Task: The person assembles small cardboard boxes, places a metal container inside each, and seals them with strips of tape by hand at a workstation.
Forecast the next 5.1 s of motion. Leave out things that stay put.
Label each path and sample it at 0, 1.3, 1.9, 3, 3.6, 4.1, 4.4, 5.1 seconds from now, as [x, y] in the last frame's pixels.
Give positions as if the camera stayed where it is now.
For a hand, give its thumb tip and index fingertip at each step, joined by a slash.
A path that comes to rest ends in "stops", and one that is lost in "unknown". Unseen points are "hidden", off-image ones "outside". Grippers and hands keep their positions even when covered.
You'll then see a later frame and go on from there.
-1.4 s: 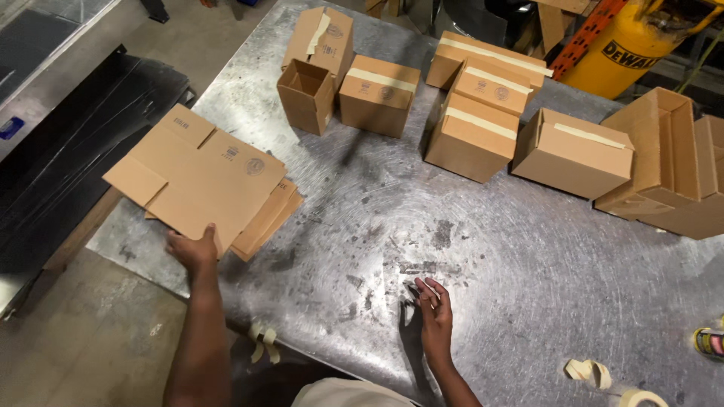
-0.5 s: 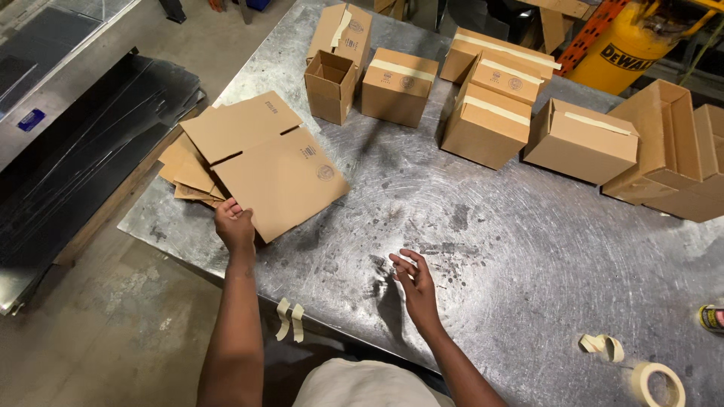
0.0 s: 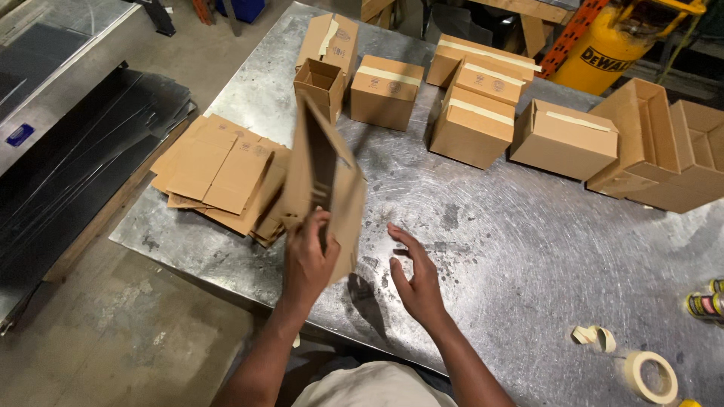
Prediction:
small brown cardboard box: [325, 187] [491, 276] [484, 271] [480, 279] stops
left hand: [325, 235]/[321, 218] [439, 248]/[449, 232] [472, 286]/[478, 234] [447, 281]/[449, 257] [449, 266]/[442, 208] [446, 264]/[446, 247] [440, 262]/[446, 239] [438, 263]/[445, 236]
right hand: [393, 256]/[391, 232] [548, 333]/[541, 337] [542, 302]/[532, 280] [499, 307]/[499, 288] [504, 293]/[575, 260] [510, 295]/[519, 272] [514, 297]/[538, 272] [505, 298]/[506, 276]

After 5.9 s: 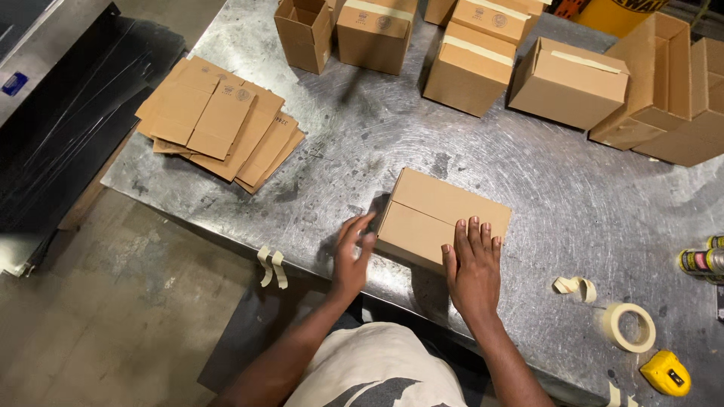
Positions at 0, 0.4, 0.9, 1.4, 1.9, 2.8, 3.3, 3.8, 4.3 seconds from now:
strip of masking tape: [279, 269] [279, 269] [280, 278] [357, 228] [468, 221] [463, 227] [460, 225] [458, 226] [454, 225]
left hand: [372, 236]/[374, 211] [286, 282]/[272, 276] [280, 276]/[281, 278] [338, 232]/[342, 229] [451, 224]/[446, 223] [450, 222]/[449, 222] [438, 221]/[436, 222] [439, 217]/[435, 221] [440, 220]/[429, 209]
right hand: [444, 247]/[459, 223] [444, 247]/[459, 223] [445, 246]/[462, 222] [445, 247]/[460, 227] [450, 250]/[464, 230] [469, 230]/[473, 240] [469, 231]/[476, 237] [473, 231]/[480, 236] [466, 233]/[493, 223]

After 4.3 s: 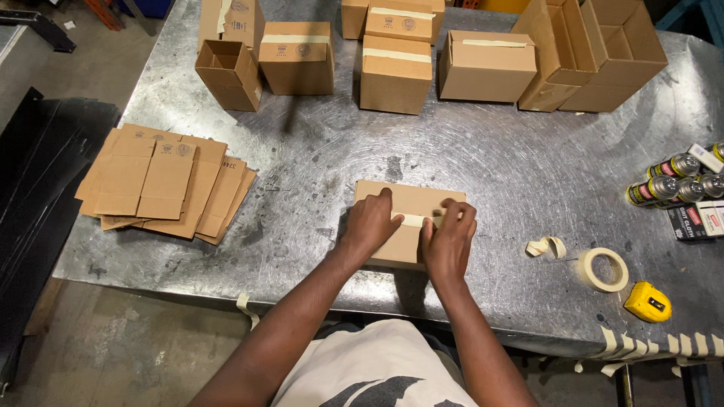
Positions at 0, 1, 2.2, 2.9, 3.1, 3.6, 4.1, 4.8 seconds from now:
left hand: [399, 219]/[386, 212] [366, 214]/[369, 208] [378, 237]/[357, 200] [367, 204]/[355, 200] [382, 213]/[354, 200] [383, 219]/[388, 200] [386, 215]/[381, 211] [408, 240]/[416, 225]
right hand: [427, 225]/[446, 208] [420, 236]/[419, 222] [421, 247]/[459, 221] [453, 231]/[460, 228] [452, 231]/[461, 229] [443, 245]/[436, 229] [428, 235]/[429, 229] [423, 247]/[415, 224]

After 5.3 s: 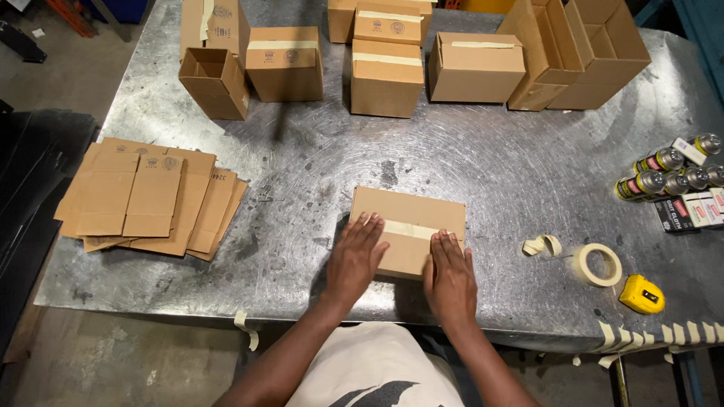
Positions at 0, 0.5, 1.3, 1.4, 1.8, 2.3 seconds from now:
small brown cardboard box: [405, 233] [404, 238] [410, 227] [409, 238] [407, 256] [402, 251]
left hand: [388, 247]/[383, 223] [371, 226]/[351, 216] [339, 268]/[347, 243] [340, 264]/[347, 249] [339, 252]/[344, 262] [346, 242]/[348, 246]
right hand: [432, 262]/[433, 238] [436, 239]/[465, 234] [450, 284]/[460, 256] [461, 280]/[459, 259] [458, 279]/[451, 268] [460, 264]/[449, 267]

